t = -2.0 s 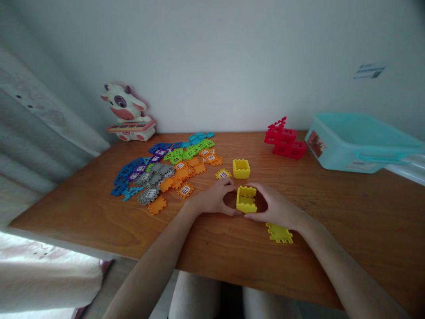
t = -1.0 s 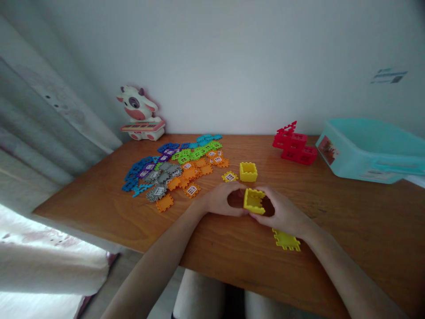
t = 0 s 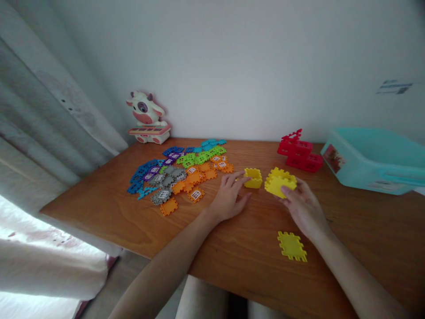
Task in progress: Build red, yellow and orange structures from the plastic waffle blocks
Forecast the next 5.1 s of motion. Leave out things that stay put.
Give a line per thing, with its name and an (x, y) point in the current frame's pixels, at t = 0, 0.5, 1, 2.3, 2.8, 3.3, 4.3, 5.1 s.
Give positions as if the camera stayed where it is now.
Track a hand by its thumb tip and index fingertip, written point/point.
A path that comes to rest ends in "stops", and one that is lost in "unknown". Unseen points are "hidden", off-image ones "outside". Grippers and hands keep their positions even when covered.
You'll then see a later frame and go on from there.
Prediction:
yellow three-walled waffle block box: (280, 183) (281, 183) (281, 185) (267, 197) (273, 202) (270, 203) (274, 203) (228, 164)
yellow four-walled waffle block box: (253, 178) (255, 188) (256, 197) (247, 194) (249, 198) (248, 197) (252, 199) (218, 173)
left hand: (251, 195)/(251, 179) (256, 201)/(250, 192) (260, 210)/(251, 195) (255, 207)/(250, 189) (260, 209)/(253, 190) (257, 201)/(252, 187) (262, 202)/(253, 189) (224, 166)/(223, 164)
right hand: (281, 185)/(284, 178) (285, 183)/(281, 178) (291, 181)/(279, 179) (266, 205)/(270, 186) (261, 208)/(268, 187) (260, 207)/(267, 188) (267, 198)/(268, 187) (286, 240)/(280, 221)

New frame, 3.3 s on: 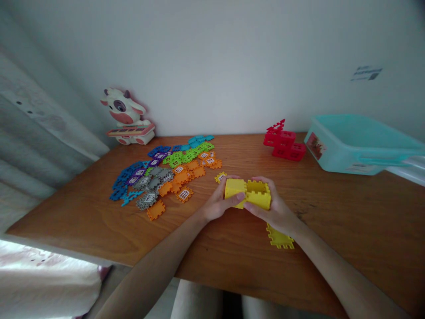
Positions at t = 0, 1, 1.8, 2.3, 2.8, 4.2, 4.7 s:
yellow three-walled waffle block box: (258, 195) (261, 195) (214, 160) (251, 195) stops
yellow four-walled waffle block box: (235, 191) (238, 193) (204, 170) (233, 195) stops
plain yellow waffle tile: (280, 237) (280, 237) (280, 236) (267, 201) (268, 200) (258, 177) (251, 183)
yellow waffle tile with white window: (220, 177) (220, 177) (220, 177) (220, 177) (224, 178) (235, 177) (240, 179)
left hand: (244, 195)/(239, 181) (248, 196)/(240, 184) (209, 162)/(209, 161) (243, 197)/(237, 186) (224, 185)/(223, 179) (243, 198)/(239, 173) (244, 210)/(246, 180)
right hand: (247, 201)/(253, 181) (253, 191)/(255, 179) (274, 229)/(268, 211) (266, 190)/(267, 193) (262, 197)/(262, 189) (254, 194)/(255, 173) (247, 210)/(246, 190)

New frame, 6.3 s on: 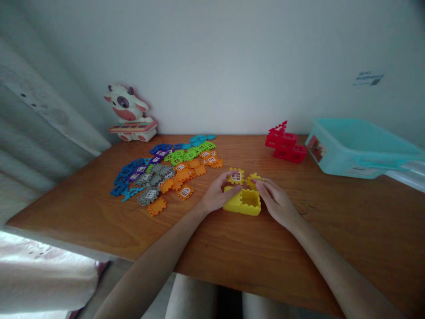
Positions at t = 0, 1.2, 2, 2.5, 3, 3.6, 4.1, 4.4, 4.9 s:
yellow three-walled waffle block box: (250, 202) (250, 202) (250, 202) (250, 202) (250, 202) (250, 202) (249, 193) (250, 194) (250, 188)
plain yellow waffle tile: (254, 181) (259, 176) (262, 182) (261, 185) stops
yellow waffle tile with white window: (236, 176) (236, 177) (226, 168) (229, 170) (235, 173) (267, 173) (271, 177) (266, 180) (267, 179)
left hand: (241, 186)/(239, 173) (238, 177)/(235, 177) (227, 169)/(222, 164) (231, 172)/(228, 165) (237, 179)/(231, 165) (250, 210)/(247, 183) (245, 203)/(242, 182) (246, 205)/(243, 183) (244, 198)/(243, 180)
right hand: (257, 185)/(249, 182) (265, 179)/(263, 175) (264, 180)/(268, 175) (263, 186)/(264, 180) (262, 181)/(262, 178) (270, 175)/(269, 174) (269, 175)/(275, 173) (266, 176)/(271, 171) (270, 176)/(272, 169)

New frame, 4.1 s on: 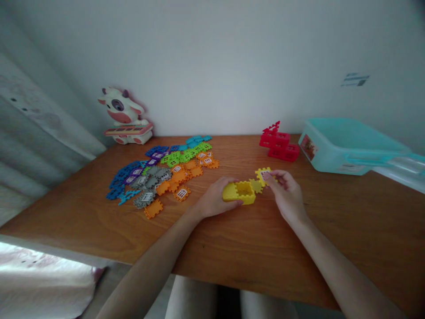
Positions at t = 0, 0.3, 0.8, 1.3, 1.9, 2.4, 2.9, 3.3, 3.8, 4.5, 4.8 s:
yellow three-walled waffle block box: (245, 192) (246, 194) (245, 187) (239, 181) (244, 189) (245, 191) (246, 191) (247, 201) (246, 195) stops
yellow four-walled waffle block box: (230, 192) (230, 193) (231, 191) (224, 184) (231, 192) (233, 194) (235, 194) (232, 201) (232, 195) (232, 193) (230, 192)
yellow waffle tile with white window: (265, 176) (261, 179) (261, 178) (264, 173) (252, 179) (251, 180) (252, 180) (251, 181) (248, 185) (247, 184) (250, 182)
left hand: (241, 202)/(237, 182) (242, 204)/(238, 183) (240, 197)/(238, 179) (239, 190)/(230, 173) (237, 199)/(242, 190) (240, 201)/(243, 195) (240, 200)/(243, 193) (239, 206)/(247, 192) (245, 204)/(240, 185) (246, 203)/(240, 183) (243, 200)/(238, 183)
right hand: (263, 174)/(269, 172) (260, 175)/(265, 170) (264, 175)/(266, 168) (267, 173)/(272, 166) (251, 186)/(247, 182) (255, 186)/(249, 188) (256, 185)/(252, 187) (252, 191)/(247, 185) (250, 195)/(243, 194) (251, 191)/(246, 191) (250, 193)/(246, 186)

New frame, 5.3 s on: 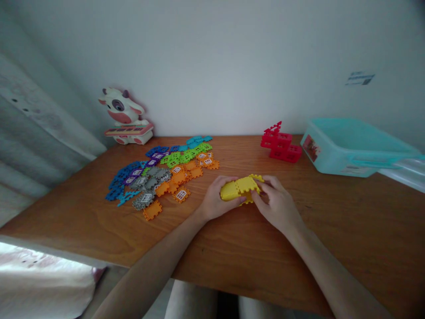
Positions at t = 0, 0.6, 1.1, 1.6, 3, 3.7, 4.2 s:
yellow three-walled waffle block box: (246, 189) (250, 187) (250, 187) (253, 183) (253, 186) (249, 189) (243, 194)
yellow four-walled waffle block box: (229, 191) (230, 190) (228, 189) (232, 193) (234, 194) (229, 194) (237, 208)
yellow waffle tile with white window: (257, 178) (259, 178) (262, 174) (266, 170) (268, 169) (264, 174) (251, 183)
right hand: (254, 188)/(250, 181) (260, 186)/(253, 185) (262, 190)/(255, 174) (265, 184)/(259, 171) (266, 186)/(262, 172) (263, 188)/(259, 180) (250, 199)/(243, 190)

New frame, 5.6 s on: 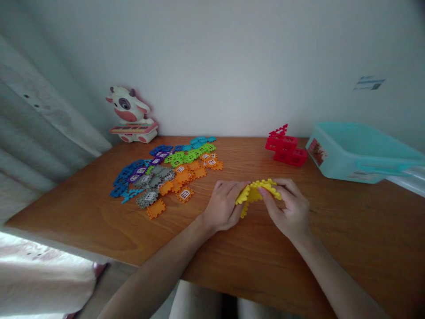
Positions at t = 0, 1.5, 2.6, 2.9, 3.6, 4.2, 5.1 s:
yellow three-walled waffle block box: (251, 192) (217, 167) (211, 171) (205, 173) (217, 167) (231, 174) (240, 181)
yellow four-walled waffle block box: (244, 210) (230, 193) (232, 200) (240, 194) (240, 195) (248, 192) (259, 194)
left hand: (244, 200)/(251, 185) (214, 163)/(218, 164) (206, 164)/(209, 161) (197, 161)/(205, 161) (211, 160)/(216, 160) (233, 178)/(234, 170) (241, 189)/(242, 180)
right hand: (263, 189)/(261, 189) (260, 190)/(258, 184) (235, 208)/(239, 191) (243, 202)/(249, 186) (243, 203)/(248, 186) (248, 197)/(252, 182) (260, 188)/(257, 177)

